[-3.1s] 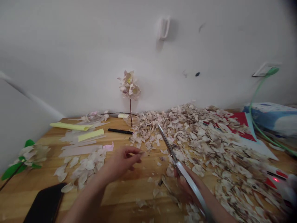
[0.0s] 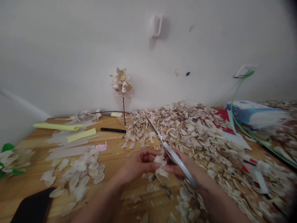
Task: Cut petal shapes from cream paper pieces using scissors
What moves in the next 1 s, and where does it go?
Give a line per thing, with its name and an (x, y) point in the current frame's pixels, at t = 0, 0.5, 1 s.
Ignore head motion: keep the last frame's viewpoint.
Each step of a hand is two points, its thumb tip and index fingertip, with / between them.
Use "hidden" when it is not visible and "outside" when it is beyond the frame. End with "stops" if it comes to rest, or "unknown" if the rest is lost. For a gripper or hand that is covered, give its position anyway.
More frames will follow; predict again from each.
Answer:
white-handled scissors: (169, 151) (163, 152) (170, 163)
cream paper petal piece: (160, 161) (141, 164) (135, 188)
small cream paper scrap: (163, 172) (168, 178) (174, 186)
left hand: (163, 163)/(160, 156) (144, 165)/(137, 154) (138, 195)/(132, 175)
right hand: (165, 167)/(165, 158) (165, 163)/(168, 159) (168, 184)/(167, 179)

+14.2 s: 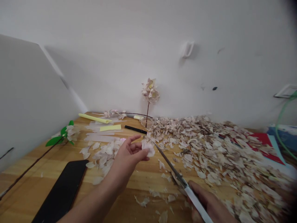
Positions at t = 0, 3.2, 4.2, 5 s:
cream paper petal piece: (148, 148) (153, 152) (151, 151) (149, 152)
left hand: (152, 148)/(142, 136) (157, 153)/(144, 142) (152, 149)/(141, 137) (152, 148)/(140, 136)
right hand: (190, 208)/(181, 196) (185, 212)/(176, 188) (186, 216)/(178, 196) (186, 215)/(181, 198)

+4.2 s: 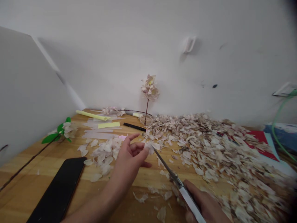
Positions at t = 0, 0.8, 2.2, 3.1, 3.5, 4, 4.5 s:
white-handled scissors: (179, 185) (180, 185) (185, 173) (179, 178) (180, 176) (199, 172) (217, 168)
cream paper petal piece: (150, 148) (148, 149) (152, 152) (139, 157) hidden hidden hidden
left hand: (152, 146)/(140, 134) (151, 145)/(139, 133) (151, 150)/(141, 135) (135, 157)/(138, 146) (131, 155)/(136, 146) (122, 143)/(128, 135) (134, 147)/(137, 141)
right hand: (184, 211)/(176, 192) (184, 210)/(179, 194) (187, 194)/(184, 191) (178, 190)/(182, 189) (179, 188)/(184, 187) unknown

